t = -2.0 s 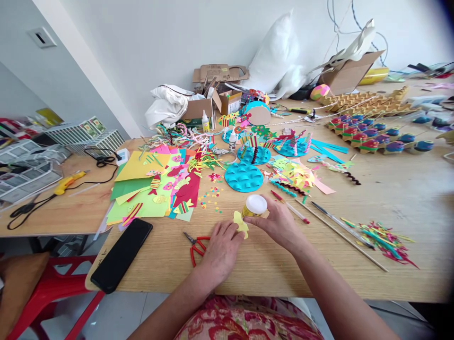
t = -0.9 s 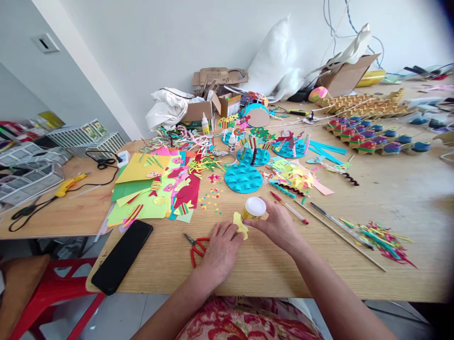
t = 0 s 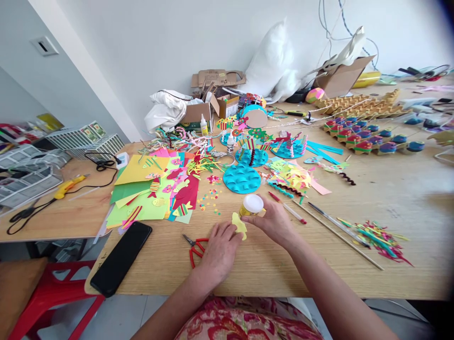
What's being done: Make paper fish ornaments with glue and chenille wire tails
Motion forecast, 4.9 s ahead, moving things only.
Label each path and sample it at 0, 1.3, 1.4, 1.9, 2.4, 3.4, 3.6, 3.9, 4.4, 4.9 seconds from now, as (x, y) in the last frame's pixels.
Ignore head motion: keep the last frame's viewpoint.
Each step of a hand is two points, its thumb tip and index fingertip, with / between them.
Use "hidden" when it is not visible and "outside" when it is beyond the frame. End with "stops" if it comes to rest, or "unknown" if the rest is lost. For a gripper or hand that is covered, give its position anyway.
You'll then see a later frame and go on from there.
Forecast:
clear glue bottle with yellow label: (251, 205) (249, 204) (249, 204) (250, 207) (249, 206) (278, 200) (287, 200) (285, 200) (284, 210) (285, 230)
left hand: (239, 243)/(244, 236) (236, 243)/(245, 236) (237, 243)/(245, 236) (238, 243)/(245, 236) (239, 244)/(244, 236) (239, 244)/(244, 237) (238, 244)/(245, 237) (235, 244)/(246, 235) (251, 239)/(253, 218) (277, 239)/(278, 216)
right hand: (240, 217)/(244, 205) (239, 216)/(244, 205) (239, 215)/(243, 206) (240, 218)/(243, 206) (240, 216)/(244, 206) (275, 202)/(275, 194) (289, 196)/(286, 193) (289, 194)/(285, 194) (290, 203)/(286, 202) (287, 218)/(273, 219)

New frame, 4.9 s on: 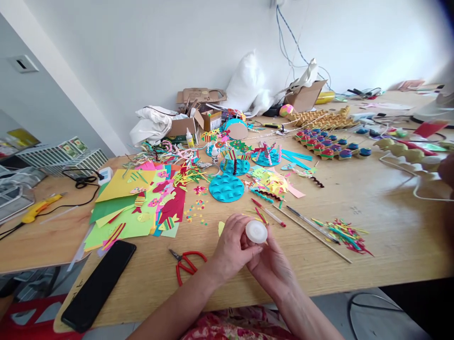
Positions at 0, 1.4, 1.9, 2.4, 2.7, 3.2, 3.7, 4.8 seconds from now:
clear glue bottle with yellow label: (255, 233) (307, 224) stops
teal wavy chenille wire: (263, 196) (263, 196) (263, 196) (263, 196) (263, 196) (248, 190) (225, 215) (238, 219)
left hand: (258, 244)/(257, 221) (244, 264)/(260, 266) unknown
right hand: (264, 223)/(253, 224) (303, 226)/(313, 224) unknown

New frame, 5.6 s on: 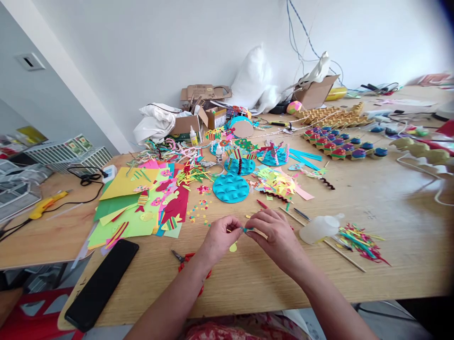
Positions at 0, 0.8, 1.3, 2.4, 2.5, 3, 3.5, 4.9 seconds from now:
yellow paper fish cutout: (233, 246) (233, 246) (233, 246) (229, 238) (229, 238) (229, 238) (230, 238) (226, 238)
teal wavy chenille wire: (246, 230) (245, 229) (241, 229) (231, 234) stops
left hand: (243, 230)/(242, 231) (245, 225)/(244, 225) (238, 227)/(237, 224) (223, 239)/(234, 238) (224, 239)/(233, 238) (222, 236)/(234, 237) (225, 236)/(234, 239) (212, 237)/(217, 225)
right hand: (245, 230)/(245, 230) (247, 226)/(250, 232) (244, 226)/(247, 231) (236, 230)/(234, 233) (236, 230)/(234, 232) (236, 230)/(233, 233) (236, 229)/(232, 233) (230, 221)/(226, 222)

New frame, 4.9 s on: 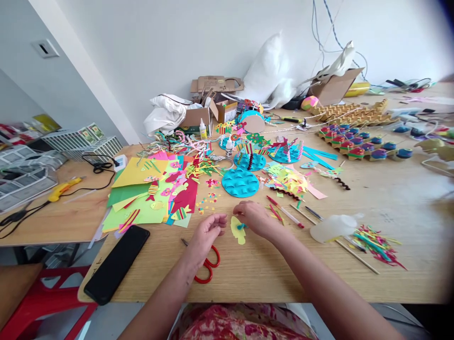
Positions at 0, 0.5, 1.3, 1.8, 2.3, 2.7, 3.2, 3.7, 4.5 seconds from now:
yellow paper fish cutout: (238, 230) (237, 231) (240, 228) (239, 223) (238, 221) (236, 221) (231, 220) (229, 219) (341, 169)
teal wavy chenille wire: (242, 226) (240, 227) (246, 227) (250, 222) (250, 221) (248, 221) (243, 223) (241, 225) (353, 185)
left hand: (222, 229)/(227, 217) (220, 231)/(227, 222) (235, 223)/(239, 227) (236, 220)/(240, 221) (243, 222)/(240, 213) (241, 222)/(238, 212) (236, 221)/(236, 214) (233, 217)/(234, 214) (224, 213)/(225, 208)
right hand: (239, 215)/(234, 216) (238, 216)/(233, 217) (244, 217)/(239, 216) (254, 225)/(249, 226) (252, 224)/(248, 225) (252, 224)/(246, 224) (251, 227)/(247, 227) (250, 228)/(246, 231) (359, 205)/(356, 202)

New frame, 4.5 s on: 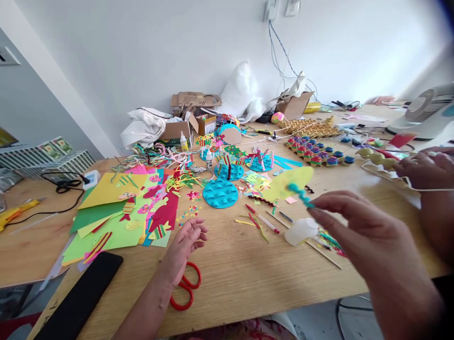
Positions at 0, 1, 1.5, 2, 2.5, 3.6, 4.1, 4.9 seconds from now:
yellow paper fish cutout: (289, 183) (298, 188) (294, 191) stops
teal wavy chenille wire: (302, 195) (310, 199) (308, 201) stops
dark brown wavy chenille wire: (262, 199) (262, 199) (262, 199) (262, 199) (262, 199) (246, 189) (250, 190) (216, 217)
left hand: (201, 228)/(204, 222) (205, 239)/(206, 234) (204, 241)/(205, 237) (203, 242)/(204, 238) (203, 253)/(209, 249) (198, 247)/(204, 244) (215, 225)/(220, 222) (207, 221)/(206, 219)
right hand: (310, 211)/(309, 209) (309, 200)/(309, 202) (310, 200)/(310, 201) (281, 240)/(274, 236) (252, 215)/(245, 210) (249, 190)/(245, 189) (249, 190)/(245, 189) (248, 201)/(243, 200)

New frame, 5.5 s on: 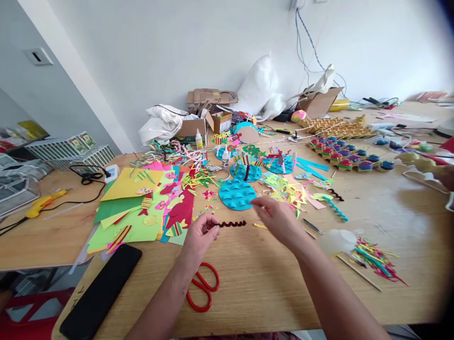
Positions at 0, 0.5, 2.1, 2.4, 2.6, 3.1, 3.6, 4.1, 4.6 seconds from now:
dark brown wavy chenille wire: (231, 224) (239, 229) (263, 253) stops
left hand: (220, 228)/(218, 226) (225, 231)/(225, 222) (136, 205)/(142, 200) unknown
right hand: (256, 207)/(249, 205) (241, 231)/(236, 233) (262, 249)/(258, 245) (263, 255)/(258, 248) (259, 257)/(256, 250) stops

